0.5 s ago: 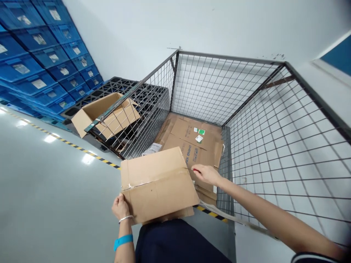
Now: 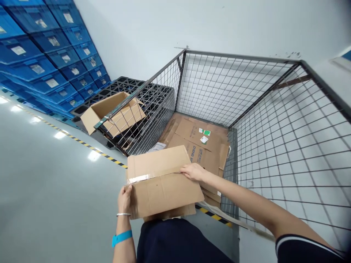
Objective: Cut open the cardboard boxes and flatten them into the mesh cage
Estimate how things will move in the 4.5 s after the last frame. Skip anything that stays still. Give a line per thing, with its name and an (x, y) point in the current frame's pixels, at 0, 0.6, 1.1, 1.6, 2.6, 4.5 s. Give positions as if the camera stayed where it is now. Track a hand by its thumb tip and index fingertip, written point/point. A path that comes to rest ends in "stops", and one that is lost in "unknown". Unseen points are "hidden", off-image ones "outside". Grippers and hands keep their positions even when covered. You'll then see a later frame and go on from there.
brown cardboard box with black print: (163, 182) (164, 181) (164, 182) (165, 183) (160, 184) (169, 186)
red utility knife: (180, 172) (195, 166) (188, 168) (211, 163) (160, 171) (208, 146)
left hand: (132, 185)/(128, 194) (131, 186)/(127, 191) (130, 188)/(126, 194) (127, 189)/(125, 195) (125, 202)/(132, 200) (142, 206)/(138, 181)
right hand: (184, 173)/(180, 173) (199, 167)/(196, 167) (192, 168)/(190, 169) (212, 162)/(212, 164) (166, 170)/(163, 169) (205, 148)/(205, 152)

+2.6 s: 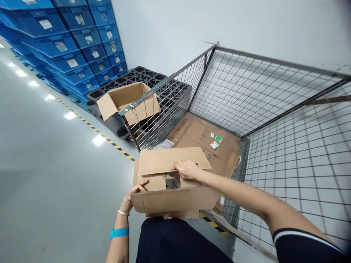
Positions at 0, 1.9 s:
brown cardboard box with black print: (173, 183) (185, 188)
red utility knife: (174, 169) (233, 153)
left hand: (137, 194)/(144, 193) (154, 201)/(154, 176)
right hand: (180, 170)/(177, 168) (230, 156)/(227, 159)

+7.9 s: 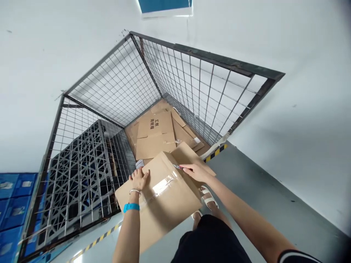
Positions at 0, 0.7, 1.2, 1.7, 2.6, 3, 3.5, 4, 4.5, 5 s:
taped brown cardboard box: (160, 196) (160, 196) (160, 196) (161, 204) (151, 206) (144, 214) (141, 217) (142, 216) (145, 220) (146, 212)
red utility knife: (183, 168) (188, 178) (190, 181) (176, 168) (167, 159) (118, 219) (126, 221) (117, 203) (113, 215) (131, 207)
left hand: (147, 171)/(143, 167) (148, 170)/(144, 168) (148, 171)/(144, 170) (144, 183)/(135, 177) (132, 231)/(135, 235) (132, 231)/(134, 234) (133, 232)/(134, 235) (134, 236)/(136, 238) (131, 235)/(134, 236) (127, 226)/(130, 225)
right hand: (184, 169)/(180, 166) (192, 176)/(185, 175) (199, 182)/(192, 181) (183, 174)/(185, 176) (168, 166)/(174, 163) (116, 214)/(120, 218) (123, 218)/(127, 219) (114, 205)/(118, 202) (112, 212)/(115, 210) (132, 207)/(131, 207)

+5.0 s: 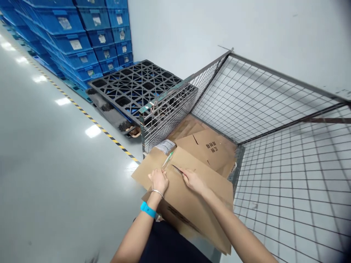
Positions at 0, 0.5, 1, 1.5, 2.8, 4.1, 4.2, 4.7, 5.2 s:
taped brown cardboard box: (189, 194) (191, 198) (191, 197) (193, 199) hidden hidden (202, 200) (197, 198) (203, 200)
red utility knife: (180, 171) (174, 169) (175, 172) (176, 173) (224, 205) (221, 202) (218, 203) (235, 220) (264, 248)
right hand: (184, 175)/(178, 170) (179, 173)/(173, 170) (182, 178)/(176, 175) (182, 176)/(176, 174) (235, 219)/(223, 203) (230, 215)/(217, 205) (227, 213)/(215, 204) (246, 230)/(229, 217) (279, 261)/(260, 243)

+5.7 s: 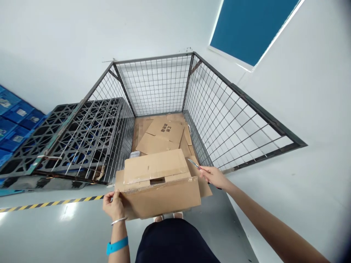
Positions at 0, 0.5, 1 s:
red utility knife: (196, 165) (200, 172) (186, 165)
left hand: (117, 190)/(114, 193) (118, 189)/(115, 193) (110, 202)/(107, 206)
right hand: (201, 171)/(196, 169) (199, 174)/(189, 159) (184, 172)/(183, 167)

